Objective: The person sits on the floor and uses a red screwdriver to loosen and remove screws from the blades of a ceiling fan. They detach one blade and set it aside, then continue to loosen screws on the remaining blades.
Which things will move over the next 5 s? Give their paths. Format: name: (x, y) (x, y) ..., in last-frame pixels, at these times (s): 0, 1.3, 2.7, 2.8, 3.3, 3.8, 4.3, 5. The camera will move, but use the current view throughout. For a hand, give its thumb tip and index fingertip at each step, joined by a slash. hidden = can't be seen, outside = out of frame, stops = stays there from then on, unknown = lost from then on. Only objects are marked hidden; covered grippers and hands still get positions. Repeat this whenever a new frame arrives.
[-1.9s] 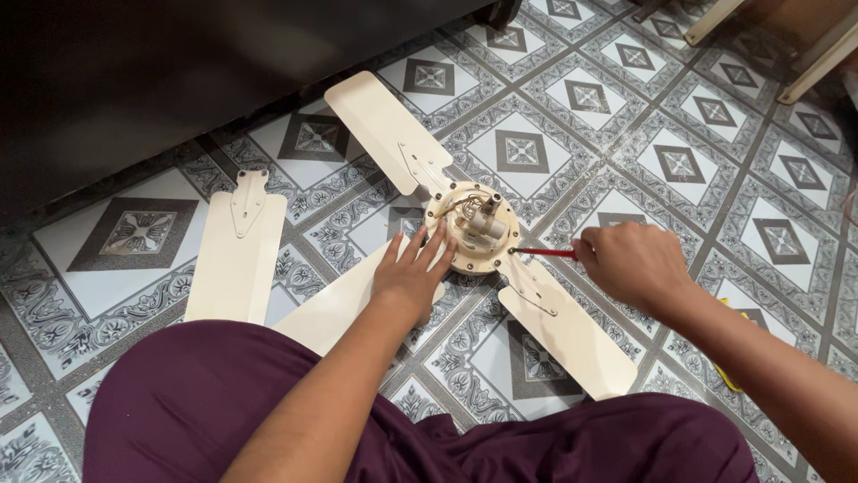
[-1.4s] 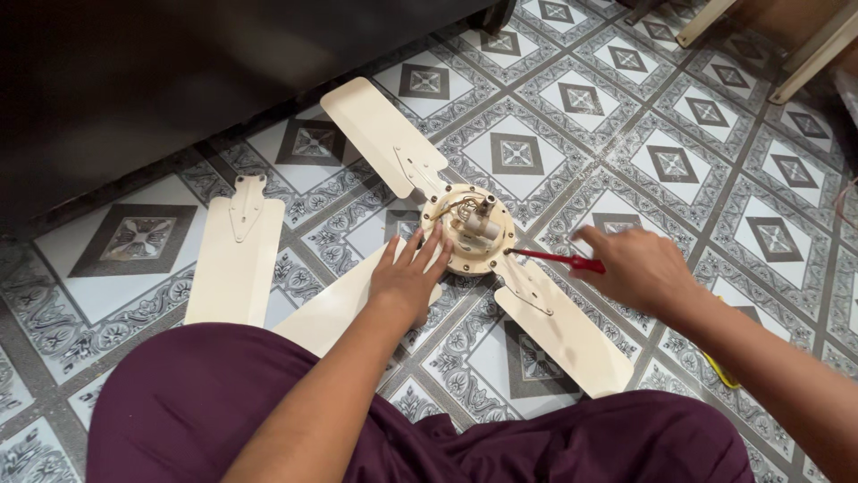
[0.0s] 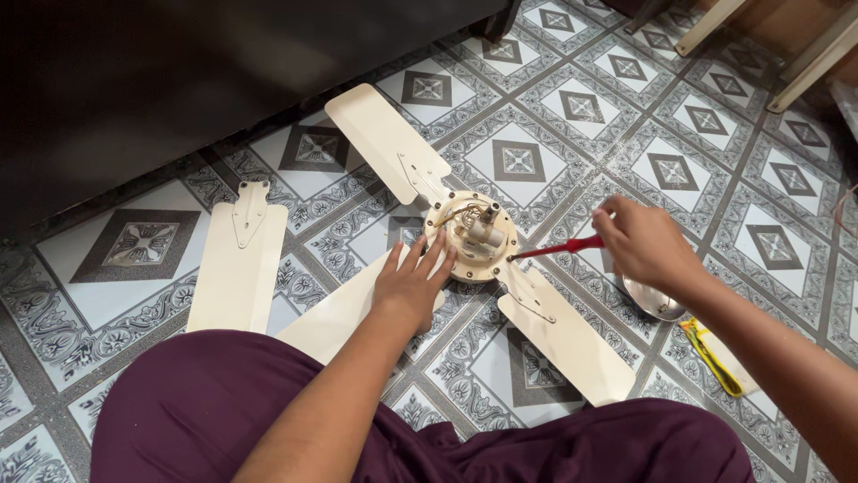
red screwdriver: (566, 247) (545, 239) (559, 249) (555, 253) (564, 254) (568, 266) (584, 278) (615, 272)
small dark screw: (509, 258) (505, 259) (507, 261) (509, 262) (507, 258) (508, 258) (519, 257) (564, 236)
left hand: (412, 300)/(455, 247) (412, 308)/(453, 247) (412, 305)/(453, 248) (413, 303)/(454, 249) (410, 305)/(454, 250) (411, 304)/(453, 247) (408, 309)/(451, 245) (423, 323)/(456, 245)
right hand: (597, 213)/(604, 228) (574, 233)/(564, 224) (582, 250)/(574, 240) (567, 250)/(576, 237) (585, 260)/(576, 246) (594, 284)/(587, 266) (597, 295)/(598, 277) (617, 289)/(624, 276)

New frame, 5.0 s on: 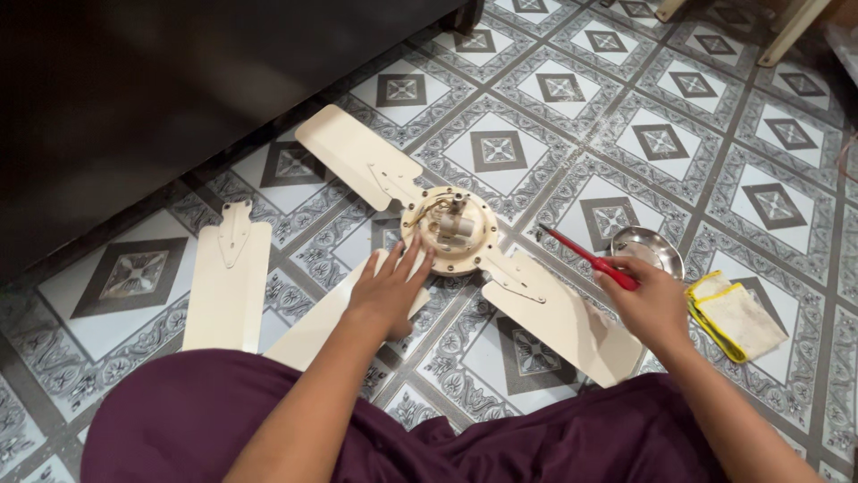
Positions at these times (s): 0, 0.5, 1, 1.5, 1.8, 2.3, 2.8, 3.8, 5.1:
red screwdriver: (593, 259) (585, 283) (574, 282) (576, 279) (575, 280) (574, 281) (582, 290) (582, 290) (582, 283)
small dark screw: (542, 228) (547, 251) (544, 256) (547, 257) (542, 259) (538, 259) (589, 260) (649, 269) hidden
left hand: (406, 329)/(432, 248) (433, 305)/(455, 245) (532, 284)/(548, 249) (527, 254)/(539, 243) (537, 255)/(545, 251) (531, 260)/(535, 261) (587, 260)/(584, 255) (606, 290)/(624, 265) (524, 310)/(525, 276)
right hand: (598, 276)/(606, 262) (591, 300)/(594, 284) (595, 305)/(590, 289) (598, 286)/(596, 279) (596, 282)/(594, 278) (595, 277)/(592, 273) (595, 258)/(589, 262) (655, 269)/(656, 264) (592, 301)/(605, 292)

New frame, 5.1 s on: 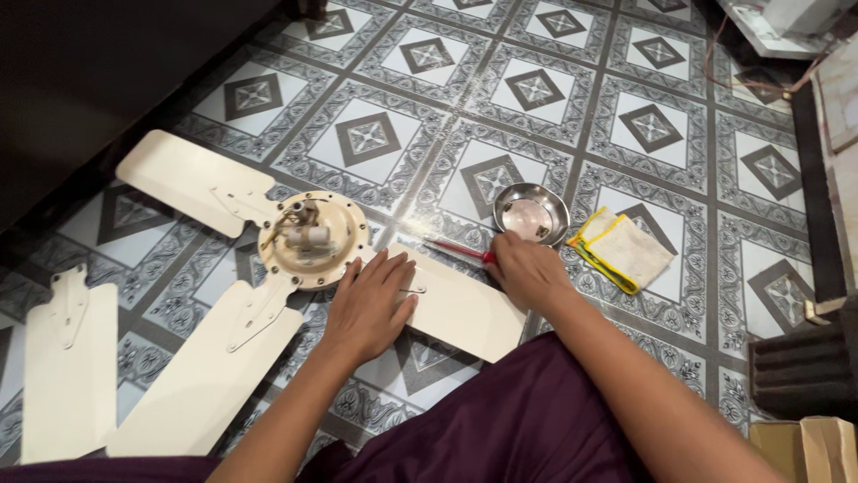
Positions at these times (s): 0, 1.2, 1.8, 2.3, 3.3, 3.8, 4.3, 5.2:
red screwdriver: (469, 252) (374, 262) (338, 271) (355, 265) (339, 270) (331, 276) (326, 289) (337, 279)
left hand: (411, 299)/(408, 262) (285, 360)/(292, 293) (290, 360)/(290, 300) (274, 358)/(285, 298) (280, 359)/(283, 295) (296, 382)/(265, 299) (296, 376)/(272, 305) (300, 377)/(273, 307)
right hand: (488, 266)/(499, 253) (394, 266)/(401, 249) (380, 254)/(368, 247) (396, 255)/(386, 247) (361, 264)/(372, 245) (359, 254)/(377, 254) (368, 281)/(362, 278) (380, 270)/(374, 257)

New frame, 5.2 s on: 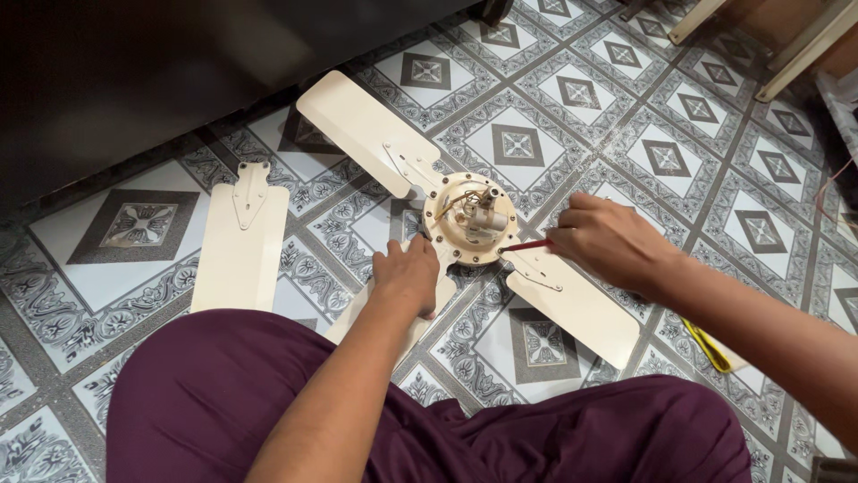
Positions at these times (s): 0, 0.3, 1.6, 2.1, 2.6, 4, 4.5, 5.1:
left hand: (431, 318)/(420, 250) (418, 307)/(420, 249) (411, 294)/(418, 245) (430, 313)/(419, 244) (428, 312)/(422, 246) (416, 296)/(420, 249) (420, 282)/(422, 244) (416, 289)/(422, 247)
right hand: (559, 251)/(551, 238) (571, 253)/(562, 242) (566, 254)/(578, 255) (560, 248)/(570, 256) (567, 254)/(545, 236) (567, 261)/(546, 248) (553, 259)/(545, 251) (566, 250)/(533, 236)

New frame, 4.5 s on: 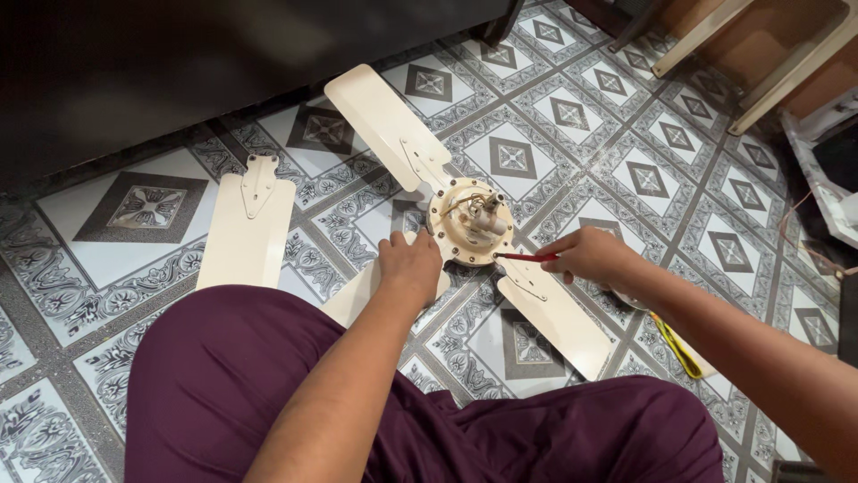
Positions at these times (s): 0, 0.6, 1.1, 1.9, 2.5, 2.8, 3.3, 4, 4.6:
red screwdriver: (534, 258) (518, 255) (514, 254) (515, 252) (534, 253) (543, 247) (563, 238) (542, 239) (536, 253)
right hand: (548, 265)/(539, 258) (560, 257)/(530, 242) (538, 259)/(537, 258) (559, 249)/(534, 245) (575, 260)/(535, 249) (551, 252)/(552, 227) (588, 225)/(580, 230) (561, 242)/(564, 225) (593, 262)/(554, 249)

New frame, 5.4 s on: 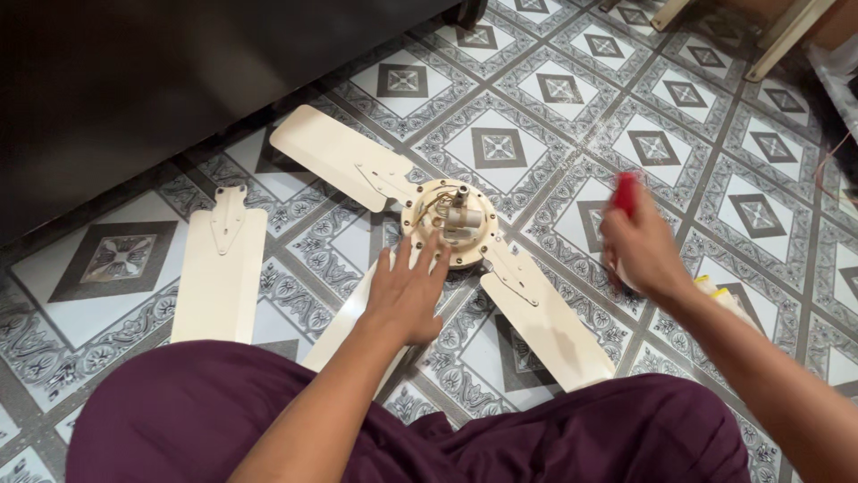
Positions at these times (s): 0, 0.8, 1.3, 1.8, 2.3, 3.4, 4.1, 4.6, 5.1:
red screwdriver: (623, 208) (552, 284) (576, 234) (557, 230) (539, 219) (518, 229) (514, 230) (520, 230) (529, 236)
left hand: (431, 322)/(442, 245) (434, 317)/(467, 264) (436, 296)/(468, 261) (437, 299)/(467, 265) (431, 303)/(466, 265) (423, 316)/(460, 272) (421, 316)/(459, 272) (421, 316)/(458, 273) (463, 310)/(481, 301)
right hand: (609, 211)/(608, 209) (542, 318)/(532, 257) (577, 215)/(563, 233) (569, 203)/(548, 226) (522, 211)/(537, 224) (548, 198)/(563, 217) (531, 202)/(558, 208) (550, 234)/(536, 227) (560, 226)/(546, 221)

